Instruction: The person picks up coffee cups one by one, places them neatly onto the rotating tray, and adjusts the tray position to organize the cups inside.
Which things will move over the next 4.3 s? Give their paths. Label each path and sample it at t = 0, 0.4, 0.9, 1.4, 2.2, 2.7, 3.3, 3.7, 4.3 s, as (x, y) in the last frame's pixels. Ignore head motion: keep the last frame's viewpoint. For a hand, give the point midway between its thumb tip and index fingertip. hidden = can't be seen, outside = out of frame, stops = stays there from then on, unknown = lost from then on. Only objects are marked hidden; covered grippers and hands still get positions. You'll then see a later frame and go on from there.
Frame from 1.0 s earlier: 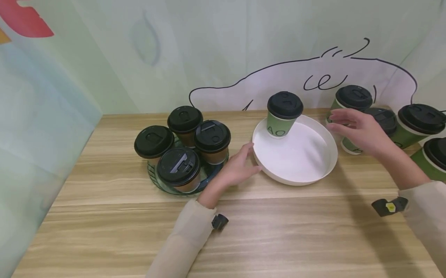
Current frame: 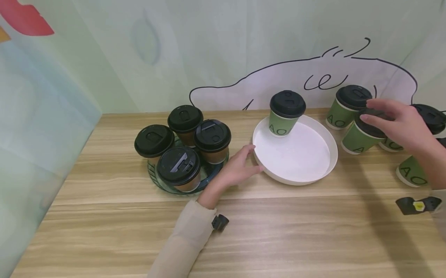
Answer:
right hand: (353, 108) (359, 110) (363, 111) (364, 114) (364, 116) (365, 115) (365, 116) (364, 117) (367, 113)

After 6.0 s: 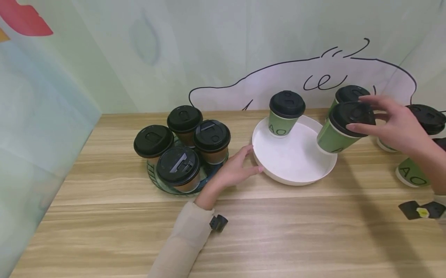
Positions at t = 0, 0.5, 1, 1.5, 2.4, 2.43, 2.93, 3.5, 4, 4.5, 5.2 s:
green coffee cup with black lid: (344, 127) (338, 129) (332, 128) (318, 130) (298, 135) (298, 135) (286, 136) (275, 135) (272, 134) stops
right hand: (343, 112) (336, 113) (330, 114) (317, 117) (295, 122) (294, 122) (282, 123) (270, 123) stops

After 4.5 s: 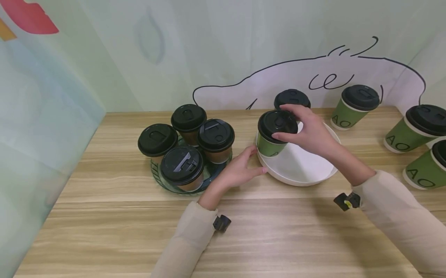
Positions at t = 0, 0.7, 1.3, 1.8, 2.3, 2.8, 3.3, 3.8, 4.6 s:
green coffee cup with black lid: (291, 101) (291, 101) (291, 101) (293, 106) (296, 109) (299, 110) (301, 110) (305, 112) (308, 112)
green coffee cup with black lid: (275, 134) (275, 133) (275, 133) (275, 133) (273, 129) (274, 128) (275, 125) (276, 121) (276, 120)
right hand: (269, 122) (272, 123) (275, 122) (283, 121) (299, 123) (314, 126) (330, 127) (338, 123) (362, 120)

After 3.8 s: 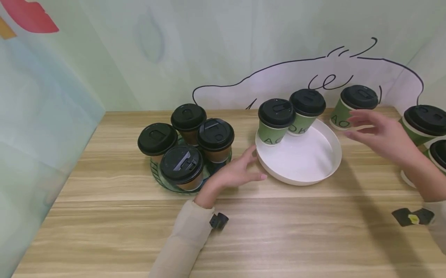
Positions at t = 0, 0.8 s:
right hand: (338, 123) (361, 120)

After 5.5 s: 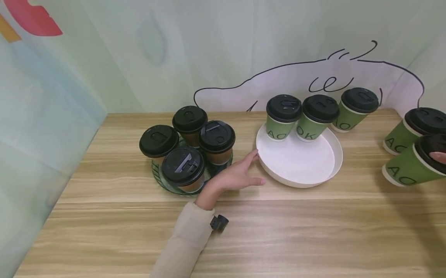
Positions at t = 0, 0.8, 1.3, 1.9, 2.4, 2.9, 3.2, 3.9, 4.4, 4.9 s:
green coffee cup with black lid: hidden (399, 146) (381, 142) (356, 139) (339, 141) (324, 143) (316, 143) (302, 143) (293, 143) (284, 144)

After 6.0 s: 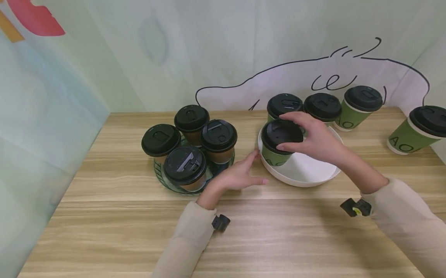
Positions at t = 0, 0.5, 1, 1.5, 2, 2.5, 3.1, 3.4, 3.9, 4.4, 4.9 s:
right hand: (271, 133) (273, 132) (280, 128) (290, 127) (294, 127) (298, 127) (302, 128) (304, 127) (306, 127) stops

